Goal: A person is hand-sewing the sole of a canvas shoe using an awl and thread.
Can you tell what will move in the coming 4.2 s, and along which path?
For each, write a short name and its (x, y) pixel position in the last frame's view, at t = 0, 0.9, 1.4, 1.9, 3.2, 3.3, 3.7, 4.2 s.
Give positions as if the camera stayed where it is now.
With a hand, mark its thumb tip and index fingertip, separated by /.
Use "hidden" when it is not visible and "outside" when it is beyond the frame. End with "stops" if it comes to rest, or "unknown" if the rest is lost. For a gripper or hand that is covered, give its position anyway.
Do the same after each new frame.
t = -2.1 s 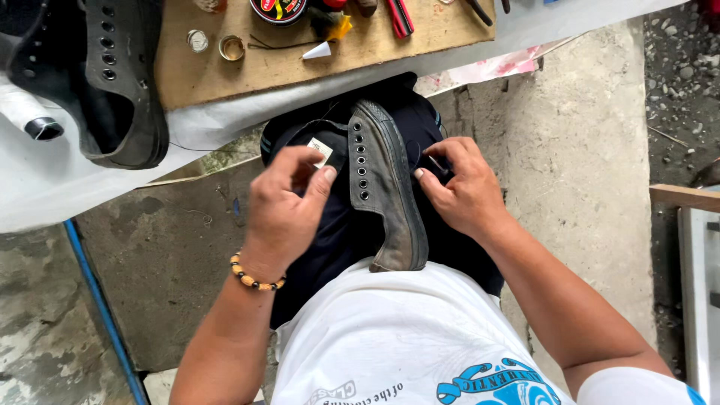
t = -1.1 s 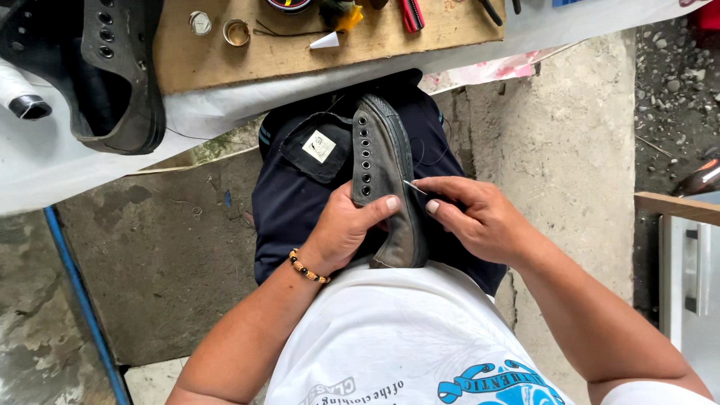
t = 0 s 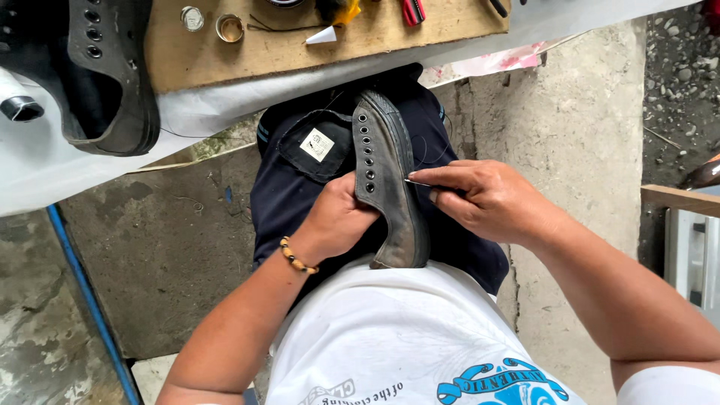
sewing awl: (430, 187) (410, 181) (408, 182) (408, 183) (424, 183) stops
left hand: (391, 204)/(400, 198) (383, 189)/(380, 193) (382, 188)/(380, 192) (381, 190)/(381, 191) (382, 199)/(381, 183) (378, 200)/(375, 195) (380, 191)/(375, 183) (356, 204)/(362, 195)
right hand: (431, 190)/(411, 172) (426, 183)/(415, 181) (418, 185)/(409, 182) (421, 190)/(417, 183) (421, 188)/(416, 181) stops

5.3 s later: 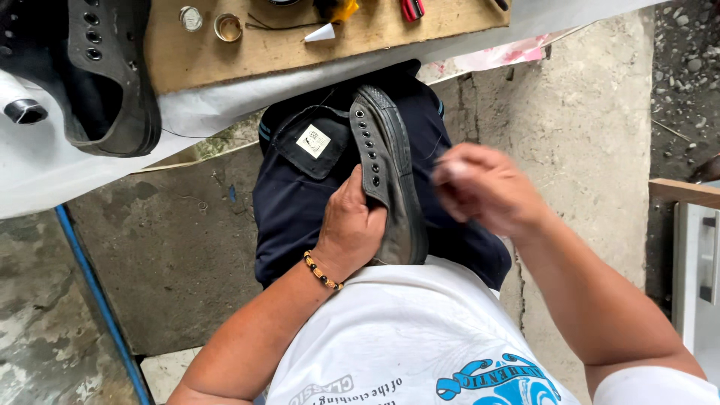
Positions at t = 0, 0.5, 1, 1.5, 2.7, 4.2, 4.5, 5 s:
sewing awl: (443, 178) (418, 183) (426, 167) (427, 171) (528, 158) hidden (456, 146) (477, 133)
black thread: hidden (428, 148) hidden hidden (455, 146) (459, 103) (420, 156) (425, 166)
left hand: (375, 197)/(379, 179) (290, 164)/(294, 152) (370, 186)/(370, 173) (383, 194)/(382, 193) (356, 153)/(360, 137) (448, 126)/(449, 127) (388, 94)/(392, 73) (369, 192)/(343, 197)
right hand: (443, 175)/(433, 181) (423, 189)/(410, 187) (429, 174)/(419, 161) (432, 172)/(421, 163) (541, 153)/(516, 138) (453, 134)/(442, 114) (446, 148)/(434, 147) (473, 132)/(479, 108)

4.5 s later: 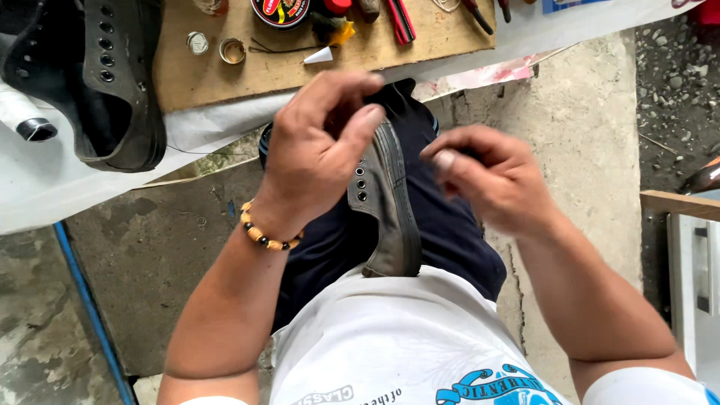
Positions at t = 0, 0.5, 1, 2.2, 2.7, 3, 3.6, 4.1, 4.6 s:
sewing awl: (446, 161) (466, 149) (426, 179) (414, 184) (419, 181) (419, 186) (416, 192) (463, 184) (462, 218)
black thread: (412, 171) (417, 180) (421, 188) (392, 203) (399, 201) (400, 203) (402, 205) (428, 178) (429, 192)
left hand: (380, 114)/(383, 95) (365, 206)/(340, 212) (371, 203)/(374, 192) (357, 218)/(359, 202) (352, 195)/(341, 181) (353, 190)/(335, 188) (347, 183)/(325, 201) (363, 192)/(357, 187) (388, 220)/(385, 222)
right hand: (436, 163)/(425, 162) (462, 147)/(467, 125) (411, 190)/(413, 192) (390, 203)/(425, 197) (391, 200)/(420, 198) (391, 200)/(421, 200) (392, 200)/(421, 204) (432, 185)/(432, 180) (449, 223)/(461, 217)

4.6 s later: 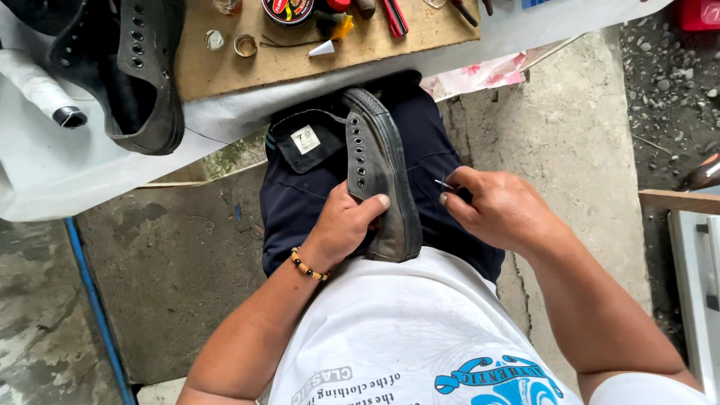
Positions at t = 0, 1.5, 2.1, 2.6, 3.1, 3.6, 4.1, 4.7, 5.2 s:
gray canvas shoe: (384, 174) (337, 161) (339, 161) (342, 160) (339, 160) (339, 159) (338, 156) (342, 153) (336, 160)
sewing awl: (457, 191) (384, 204) (386, 199) (379, 123) hidden hidden hidden hidden (362, 125)
left hand: (388, 195)/(385, 197) (319, 180)/(332, 175) (321, 150)/(328, 148) (336, 137)/(337, 135) (328, 142)/(335, 159) (321, 129)/(329, 141) (324, 128)/(330, 131) (340, 155)/(340, 139) (346, 175)/(343, 162)
right hand: (444, 196)/(456, 192) (363, 223)/(355, 180) (370, 220)/(356, 181) (360, 129)/(354, 118) (342, 116)/(331, 111) (327, 99)/(319, 100) (331, 95)/(323, 101) (332, 94)/(325, 101) (339, 133)/(333, 111)

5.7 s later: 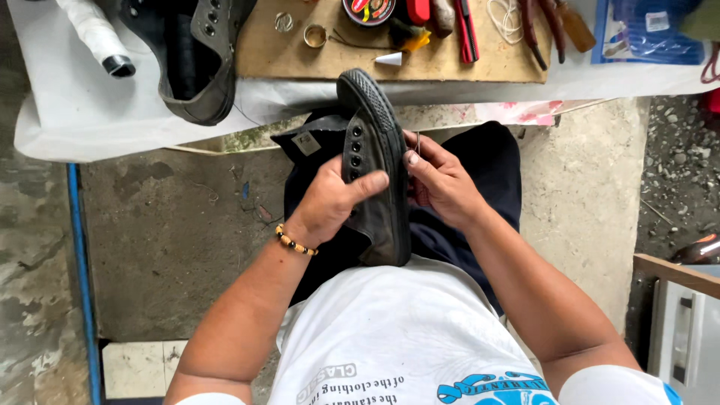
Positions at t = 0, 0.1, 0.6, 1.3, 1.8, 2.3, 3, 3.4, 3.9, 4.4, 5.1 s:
gray canvas shoe: (379, 166) (382, 169) (374, 170) (357, 169) (352, 174) (348, 173) (348, 175) (347, 177) (361, 172) stops
sewing awl: (417, 151) (421, 159) (420, 179) (403, 181) (400, 182) (395, 184) (395, 183) (395, 183) (404, 178) stops
left hand: (391, 178)/(389, 166) (383, 166)/(380, 154) (372, 163)/(374, 149) (359, 170)/(354, 150) (348, 144)/(341, 146) (333, 119)/(326, 147) (338, 130)/(331, 139) (338, 139)/(340, 137) (368, 183)/(364, 164) (363, 149)/(363, 147) (361, 131)/(362, 136)
right hand: (407, 154)/(397, 133) (403, 161)/(397, 138) (395, 190)/(396, 156) (384, 195)/(379, 160) (381, 194)/(375, 161) (377, 195)/(371, 162) (378, 194)/(371, 161) (380, 194)/(374, 163) (386, 186)/(383, 158) stops

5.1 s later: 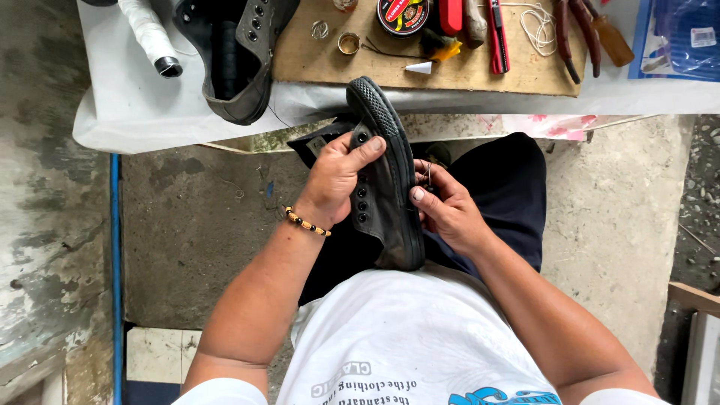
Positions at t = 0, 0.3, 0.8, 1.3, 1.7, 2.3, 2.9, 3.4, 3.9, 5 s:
gray canvas shoe: (387, 177) (389, 176) (398, 176) (401, 179) (422, 209) (437, 203) (435, 192) (433, 198) stops
sewing awl: (429, 183) (429, 185) (435, 183) (441, 192) (497, 223) (524, 236) (475, 209) (471, 209) (467, 204) (452, 202)
left hand: (387, 137)/(388, 141) (388, 140)/(387, 137) (323, 174)/(334, 185) (426, 238)/(419, 223) (432, 231)/(435, 218) (445, 212)/(443, 197) (427, 220)/(432, 201) (442, 218)/(438, 204) (433, 215)/(431, 209) (431, 219)/(432, 215)
right hand: (411, 191)/(409, 165) (412, 191)/(409, 165) (422, 188)/(414, 169) (432, 198)/(427, 180) (483, 237)/(487, 209) (522, 242)/(516, 217) (475, 214)/(461, 194) (475, 212)/(459, 194) (482, 209)/(464, 194) (465, 214)/(470, 207)

